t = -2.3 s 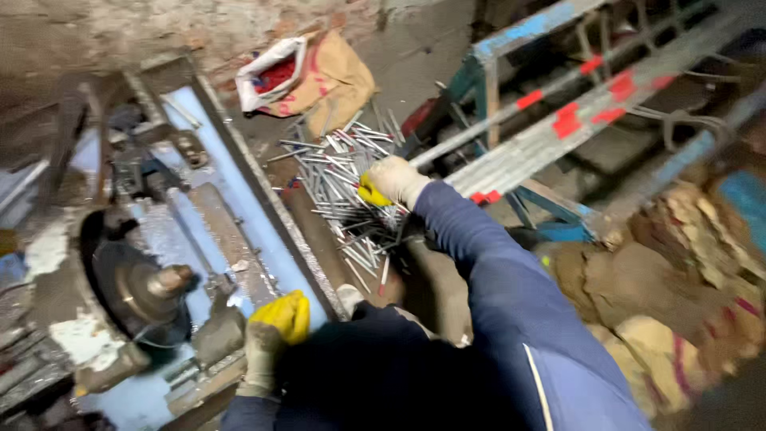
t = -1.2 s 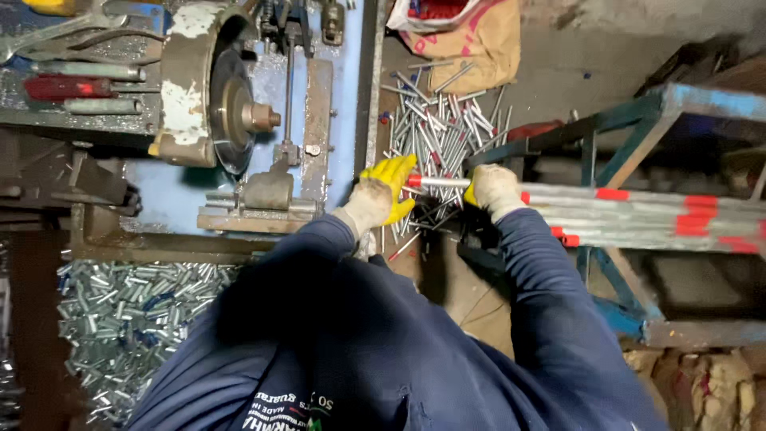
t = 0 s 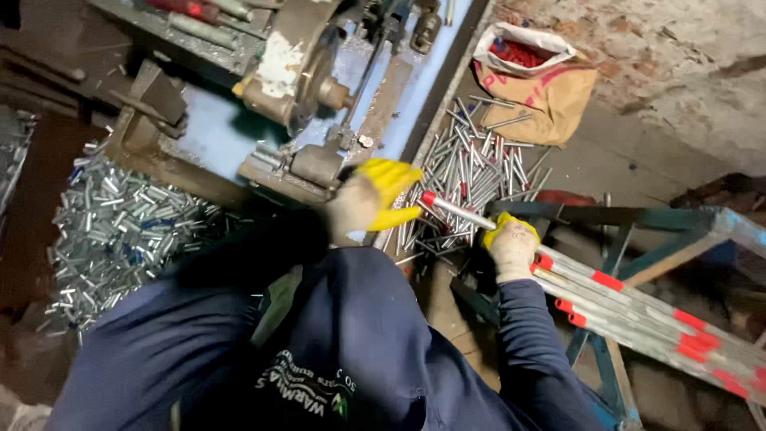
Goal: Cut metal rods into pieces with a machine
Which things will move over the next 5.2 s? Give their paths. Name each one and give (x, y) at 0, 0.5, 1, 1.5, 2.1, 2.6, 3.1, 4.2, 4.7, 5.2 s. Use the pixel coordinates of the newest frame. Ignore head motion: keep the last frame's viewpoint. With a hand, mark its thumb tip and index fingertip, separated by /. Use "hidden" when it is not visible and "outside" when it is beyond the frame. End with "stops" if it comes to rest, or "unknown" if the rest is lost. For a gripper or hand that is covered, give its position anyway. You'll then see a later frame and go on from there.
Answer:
long metal rod with red markings: (586, 272) (570, 272) (540, 261) (543, 259) (537, 247) (545, 261) (543, 252) (534, 261) (571, 268) (587, 271)
red plastic end cap: (429, 198) (419, 202) (350, 177) (353, 169) (356, 160) (350, 166) (354, 160) (338, 172) (413, 193) hidden
left hand: (420, 212)/(420, 175) (379, 208)/(377, 163) (378, 211)/(363, 146) (389, 203)/(381, 150) (408, 193)/(407, 177) (403, 196)/(401, 183) (400, 190)/(398, 178) (389, 196)/(398, 175) (383, 205)/(400, 171) (431, 200)/(422, 198)
right hand: (495, 227)/(499, 228) (498, 233)/(495, 240) (425, 209)/(424, 211) (420, 201)/(423, 203) (458, 216)/(476, 211) (488, 223)/(496, 226) (459, 222)/(481, 210) (405, 206)/(412, 210) (460, 230)/(477, 226) (467, 216)/(474, 220)

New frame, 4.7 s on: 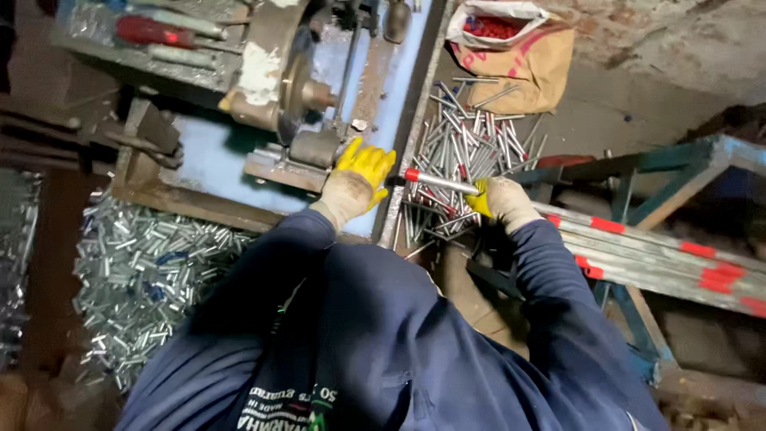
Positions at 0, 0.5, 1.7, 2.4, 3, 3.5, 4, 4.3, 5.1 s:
long metal rod with red markings: (580, 218) (597, 219) (596, 223) (594, 223) (601, 223) (601, 223) (599, 223) stops
left hand: (385, 192)/(395, 155) (431, 179)/(422, 179) (431, 204)/(418, 188) (425, 195)/(431, 174) (426, 190)/(426, 176) (425, 191)/(423, 183) (427, 192)/(426, 182) (435, 207)/(414, 185) (423, 189)/(422, 179)
right hand: (465, 203)/(480, 196) (469, 188)/(476, 191) (474, 188)/(471, 193) stops

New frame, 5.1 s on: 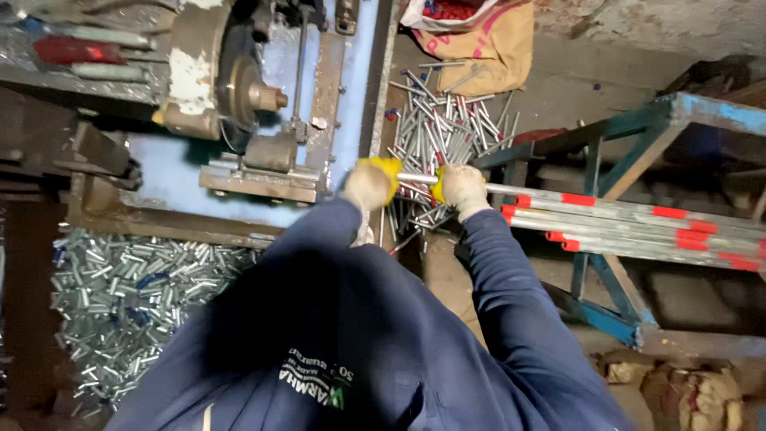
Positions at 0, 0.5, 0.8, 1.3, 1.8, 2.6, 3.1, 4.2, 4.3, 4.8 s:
long metal rod with red markings: (569, 199) (571, 199) (574, 201) (567, 198) (531, 197) (518, 185) (515, 199) (437, 180) (432, 182) (423, 182)
left hand: (395, 180)/(393, 170) (400, 141)/(409, 163) (378, 167)/(378, 152) (370, 192)/(357, 145) (367, 190)/(358, 149) (369, 171)/(364, 136) (363, 187)/(353, 170) (368, 179)/(363, 167) (367, 179)/(358, 173) (368, 179)/(360, 174)
right hand: (444, 176)/(445, 181) (375, 207)/(387, 170) (405, 149)/(415, 122) (448, 192)/(456, 183) (434, 192)/(429, 181) (407, 180)/(421, 168) (479, 190)/(480, 194) (469, 184)/(467, 190) (470, 179)/(467, 189) (456, 183)/(460, 192)

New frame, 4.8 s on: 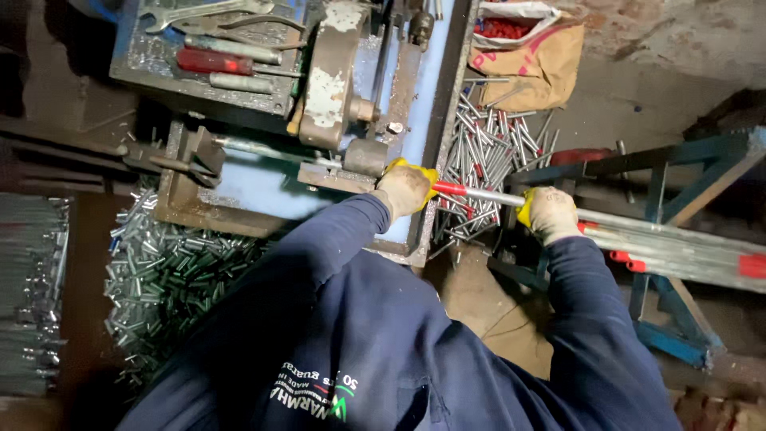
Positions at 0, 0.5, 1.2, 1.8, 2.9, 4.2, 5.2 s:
long metal rod with red markings: (491, 196) (497, 190) (505, 201) (501, 188) (501, 196) (497, 198) (549, 201)
right hand: (526, 200)/(527, 208) (522, 197)/(528, 190) (520, 201)/(521, 204) (524, 183)/(528, 186) (463, 188)/(465, 194) (511, 197)/(511, 200) (528, 205)/(535, 197)

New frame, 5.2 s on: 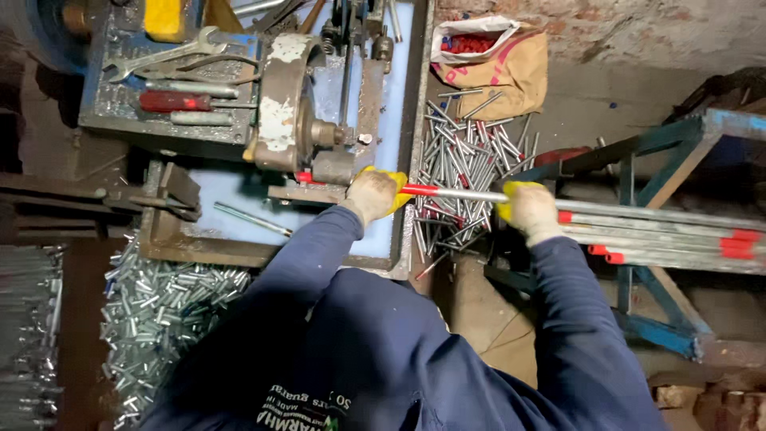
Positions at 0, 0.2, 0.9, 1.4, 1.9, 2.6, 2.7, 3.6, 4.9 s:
long metal rod with red markings: (521, 200) (522, 206) (485, 205) (483, 205) (486, 198) (485, 203) (484, 205) (526, 214) (477, 200)
right hand: (503, 207)/(509, 197) (536, 207)/(538, 210) (434, 201)/(437, 206) (445, 198)/(445, 201) (460, 201)/(469, 191) (473, 194)/(474, 198) (482, 197)/(483, 203) (527, 209)/(529, 214) (434, 197)/(439, 198)

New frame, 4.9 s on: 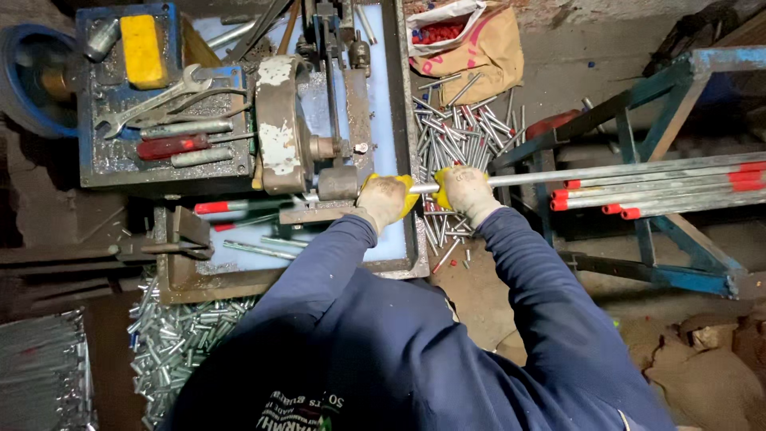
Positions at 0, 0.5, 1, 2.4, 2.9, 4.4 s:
right hand: (442, 187)/(447, 187) (484, 184)/(487, 190) (476, 177)/(485, 184) (444, 192)/(449, 197) (447, 183)/(447, 191) (496, 173)/(499, 179)

